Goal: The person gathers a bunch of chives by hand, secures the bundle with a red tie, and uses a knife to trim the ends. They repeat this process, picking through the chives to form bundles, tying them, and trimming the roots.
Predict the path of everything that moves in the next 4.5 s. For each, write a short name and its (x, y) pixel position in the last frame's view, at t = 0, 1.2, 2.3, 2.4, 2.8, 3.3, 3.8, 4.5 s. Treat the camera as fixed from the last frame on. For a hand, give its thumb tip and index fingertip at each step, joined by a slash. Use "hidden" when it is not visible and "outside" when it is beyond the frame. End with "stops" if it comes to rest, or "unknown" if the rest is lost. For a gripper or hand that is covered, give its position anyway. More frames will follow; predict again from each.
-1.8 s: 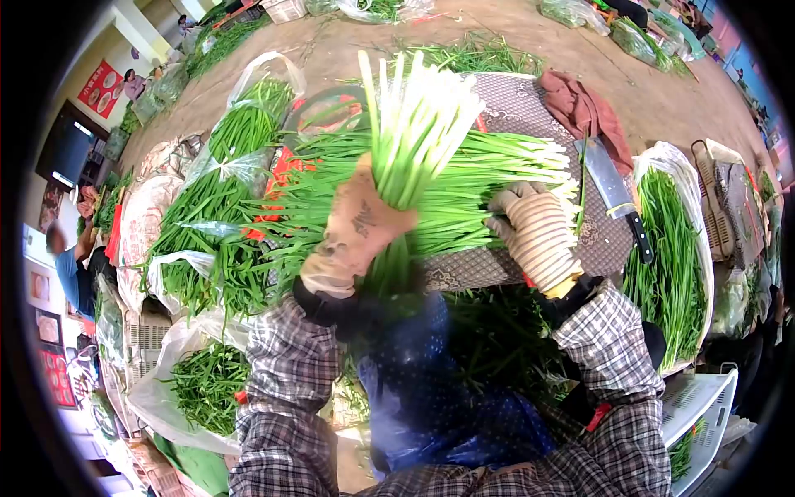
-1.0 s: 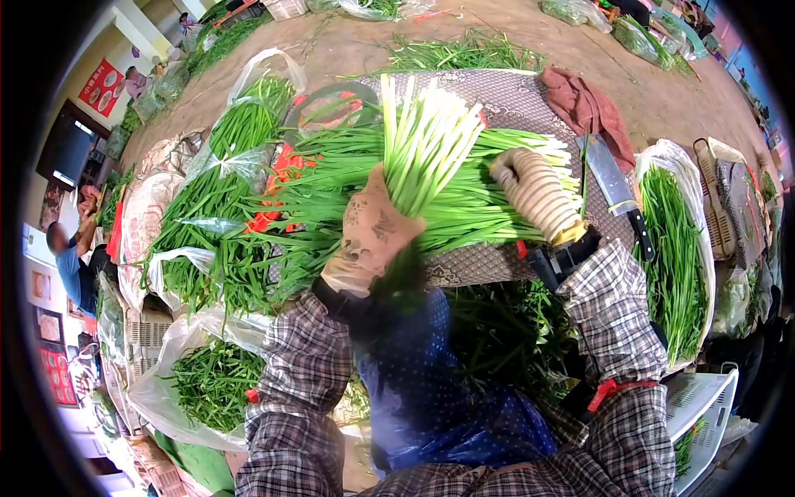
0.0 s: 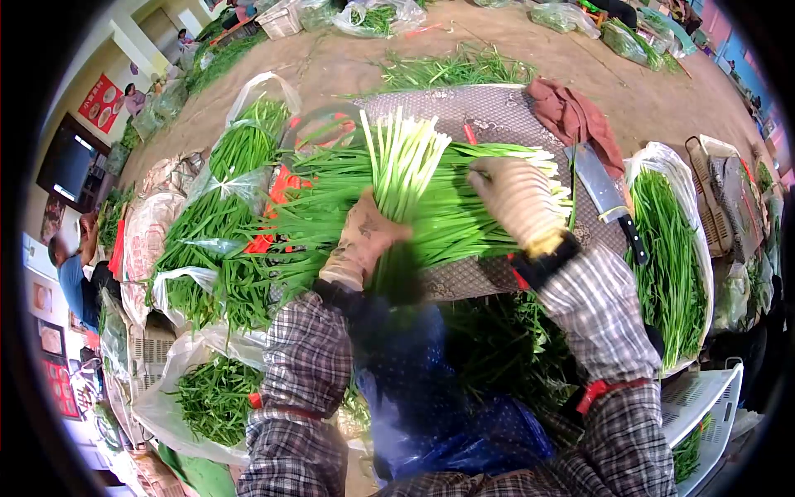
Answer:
bunch of chives: (395, 199) (388, 197) (471, 201) (473, 197) (477, 205) (420, 191) (415, 187) (435, 173)
red tie: (515, 267) (515, 267) (515, 267) (515, 267) (522, 275) (508, 235) (515, 201) (510, 142)
left hand: (409, 223)/(380, 192) (400, 225)/(387, 191) (478, 218)/(494, 157) (478, 225)/(493, 159) (506, 245)/(506, 156) (492, 206)/(496, 155) (510, 220)/(502, 164) (511, 189)/(480, 134)
right hand: (472, 179)/(484, 180) (461, 159)/(471, 165) (540, 292)/(539, 277) (551, 280)/(550, 267) (532, 294)/(533, 274) (516, 241)/(520, 234) (512, 186)/(520, 183) (515, 128)/(521, 130)

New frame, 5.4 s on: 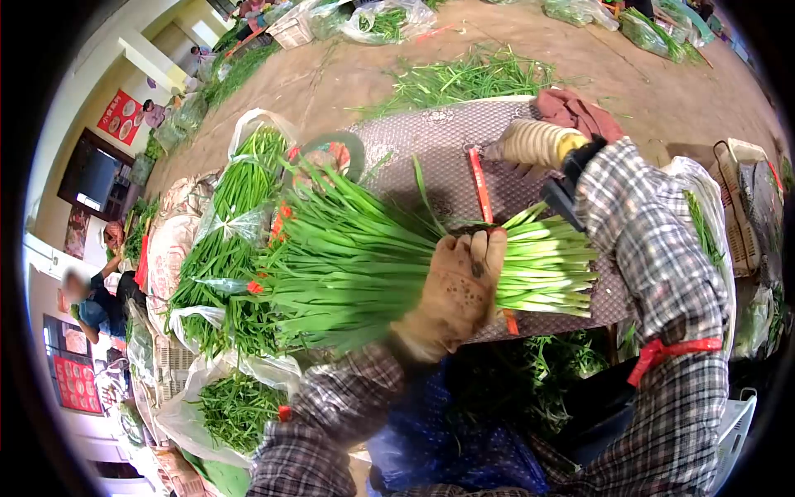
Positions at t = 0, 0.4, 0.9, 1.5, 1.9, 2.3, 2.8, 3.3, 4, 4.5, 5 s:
bunch of chives: (416, 267) (409, 266) (400, 276) (403, 282) (432, 294) (439, 258) (434, 275) (434, 269) (416, 303) (422, 284) (425, 275)
red tie: (481, 193) (476, 202) (439, 187) (517, 374) (578, 361) (648, 338) (553, 339) (554, 301) (544, 352) (539, 337) (534, 316)
left hand: (497, 283)/(495, 222) (500, 285)/(500, 224) (490, 293)/(497, 239) (502, 279)/(488, 249) (507, 300)/(510, 254) (499, 278)/(509, 240) (512, 288)/(501, 227) (514, 259)/(513, 222) (507, 276)/(510, 268) (514, 257)/(513, 249) (519, 256)/(522, 245)
right hand: (486, 151)/(500, 152) (468, 172)/(472, 173) (463, 202)/(466, 190) (510, 239)/(520, 233) (519, 311)/(524, 311) (554, 291)/(562, 262) (530, 300)/(529, 280) (520, 270)/(529, 268) (520, 293)/(526, 283) (526, 238)/(527, 232) (521, 224)/(526, 222)

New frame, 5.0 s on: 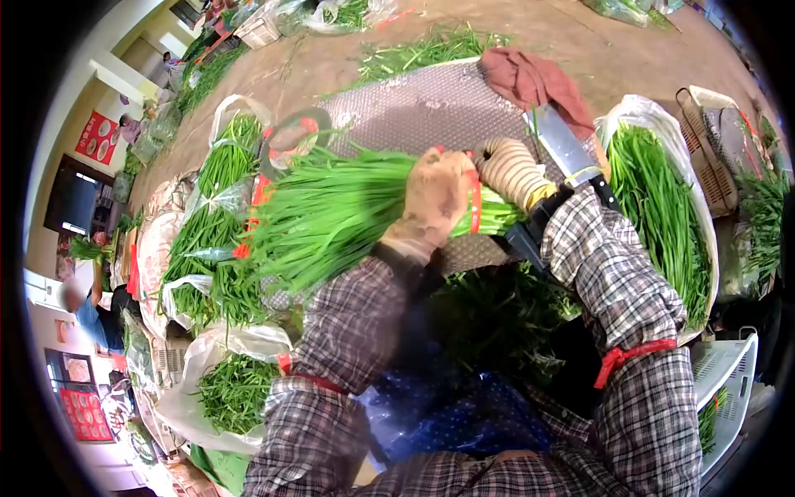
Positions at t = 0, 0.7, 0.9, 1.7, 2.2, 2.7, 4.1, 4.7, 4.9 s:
bunch of chives: (385, 201) (403, 203) (396, 202) (412, 212) (407, 212) (515, 77) (457, 207) (403, 236) (411, 219)
red tie: (475, 201) (477, 229) (476, 230) (477, 220) (479, 227) (527, 109) (521, 213) (478, 243) hidden
cleaver with black handle: (566, 149) (566, 149) (566, 149) (566, 149) (566, 149) (566, 149) (645, 157) (585, 228) (575, 226)
left hand: (468, 176)/(469, 165) (475, 211)/(492, 199) (472, 204)/(470, 196) (483, 185)/(476, 184) (489, 200)/(475, 200) (513, 70)/(512, 67) (504, 239)/(509, 165) (487, 264)/(483, 168) (508, 246)/(503, 161)
right hand: (471, 155)/(477, 156) (458, 169)/(452, 170) (475, 165)/(466, 161) (528, 219)/(528, 213) (571, 309)/(571, 261) (468, 294)/(482, 266) (651, 239)/(655, 216) (589, 301)/(606, 273) (579, 302)/(602, 270)

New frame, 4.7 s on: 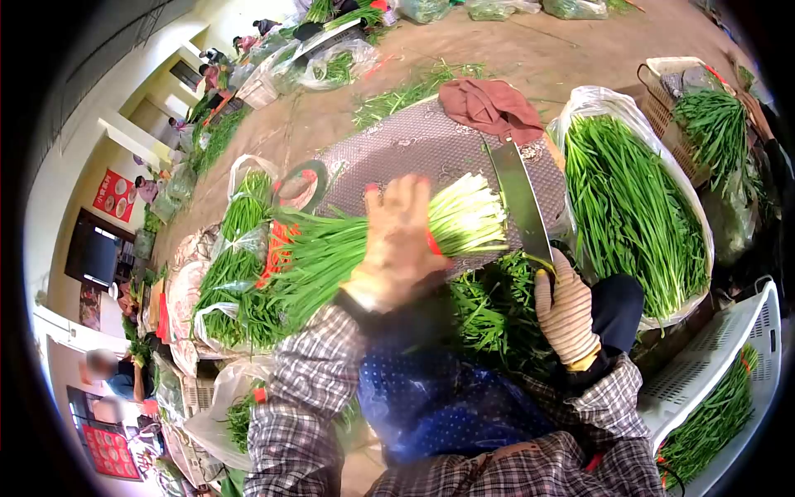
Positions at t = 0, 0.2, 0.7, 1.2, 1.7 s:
bunch of chives: (373, 242) (385, 234) (384, 235) (386, 233) (369, 232)
red tie: (432, 241) hidden hidden hidden (410, 228)
cleaver with black handle: (523, 211) (513, 211) (494, 216) (493, 219) (491, 184)
left hand: (447, 258)/(423, 182) (470, 244)/(451, 175) (462, 226)/(447, 193) (465, 225)/(450, 190) (428, 248)/(404, 191)
right hand: (539, 272)/(550, 245) (530, 275)/(543, 242) (516, 272)/(526, 254) (514, 260)/(522, 250) (520, 185)/(528, 188)

